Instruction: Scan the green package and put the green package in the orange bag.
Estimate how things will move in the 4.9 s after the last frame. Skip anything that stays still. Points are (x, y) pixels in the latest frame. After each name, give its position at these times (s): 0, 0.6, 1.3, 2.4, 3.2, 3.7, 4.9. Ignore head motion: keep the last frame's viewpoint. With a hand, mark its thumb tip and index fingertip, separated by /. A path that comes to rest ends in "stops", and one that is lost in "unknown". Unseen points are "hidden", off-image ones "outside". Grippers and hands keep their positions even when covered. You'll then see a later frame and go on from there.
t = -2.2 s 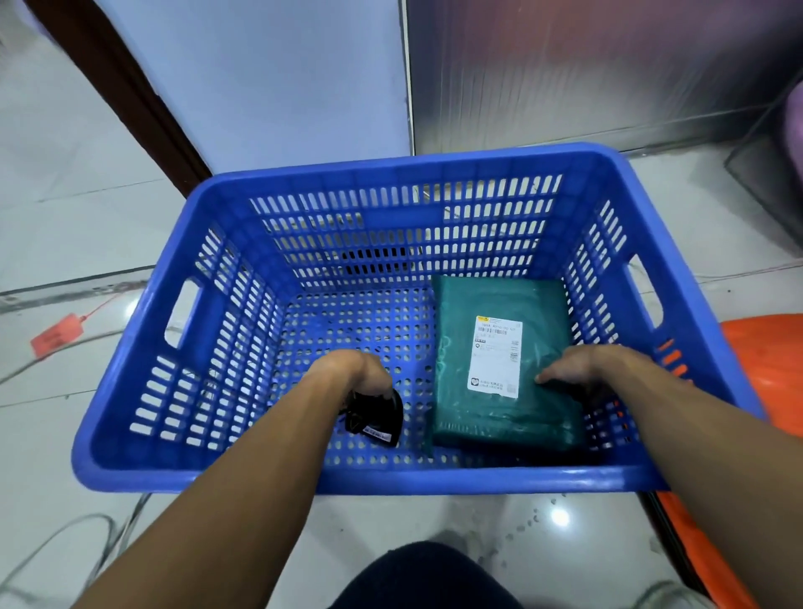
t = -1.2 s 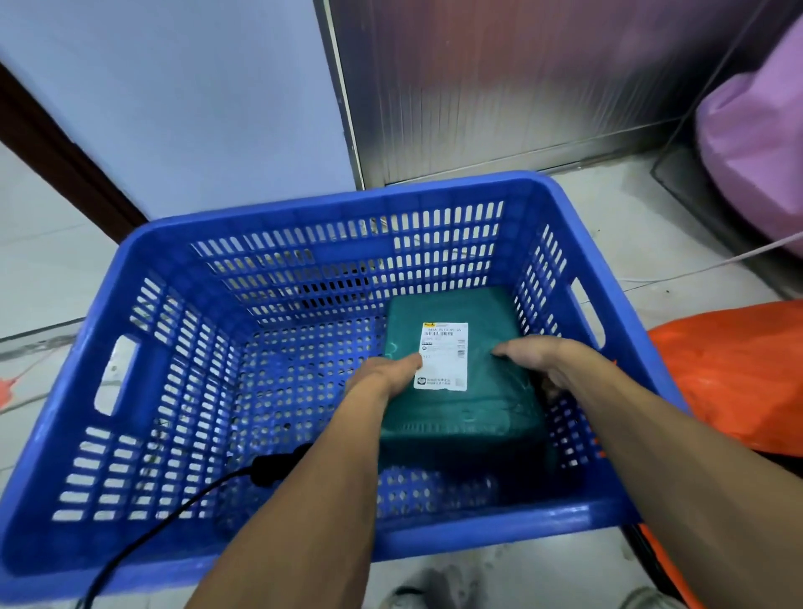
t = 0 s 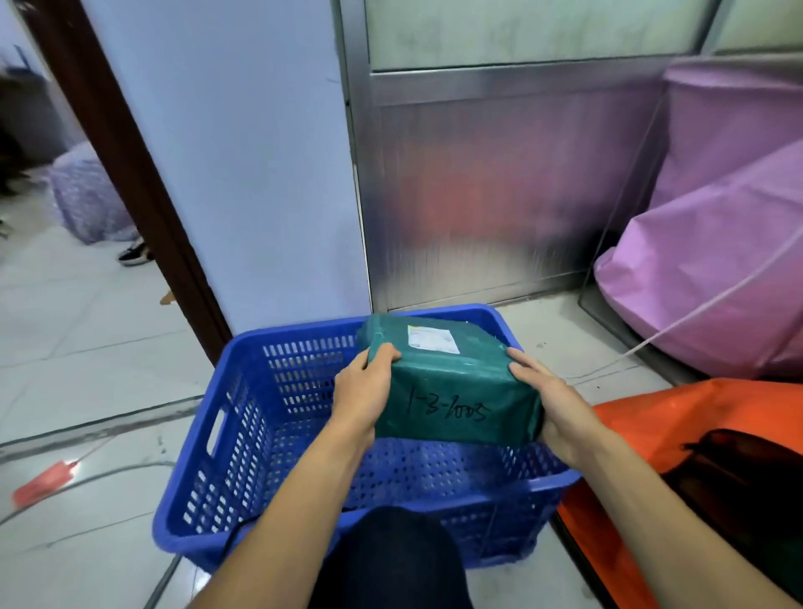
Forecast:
green package with white label: (449, 379) (601, 325) (721, 473) outside outside outside outside
orange bag with black trim: (709, 471) (709, 471) (709, 471) (709, 471) (709, 471) outside outside
left hand: (395, 349)/(404, 359) (486, 318)/(495, 331) (664, 472)/(631, 471) outside outside outside outside
right hand: (510, 365)/(502, 348) (735, 344)/(676, 349) outside outside outside outside outside

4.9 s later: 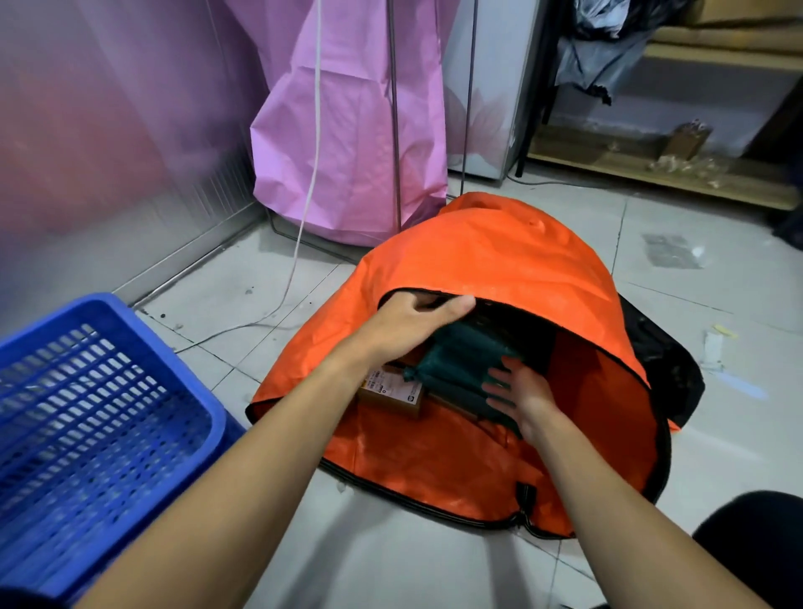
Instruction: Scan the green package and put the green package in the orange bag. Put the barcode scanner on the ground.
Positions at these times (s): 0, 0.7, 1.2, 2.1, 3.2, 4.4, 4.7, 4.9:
green package with white label: (470, 364) (464, 348) (464, 348) hidden hidden hidden hidden hidden
orange bag with black trim: (474, 364) (492, 372) (492, 372) (492, 372) (492, 372) hidden hidden hidden
left hand: (467, 300)/(463, 297) (341, 346)/(347, 350) outside outside outside unknown
right hand: (510, 365)/(502, 362) (398, 374)/(392, 386) (79, 424)/(76, 439) (16, 536)/(56, 539) outside unknown

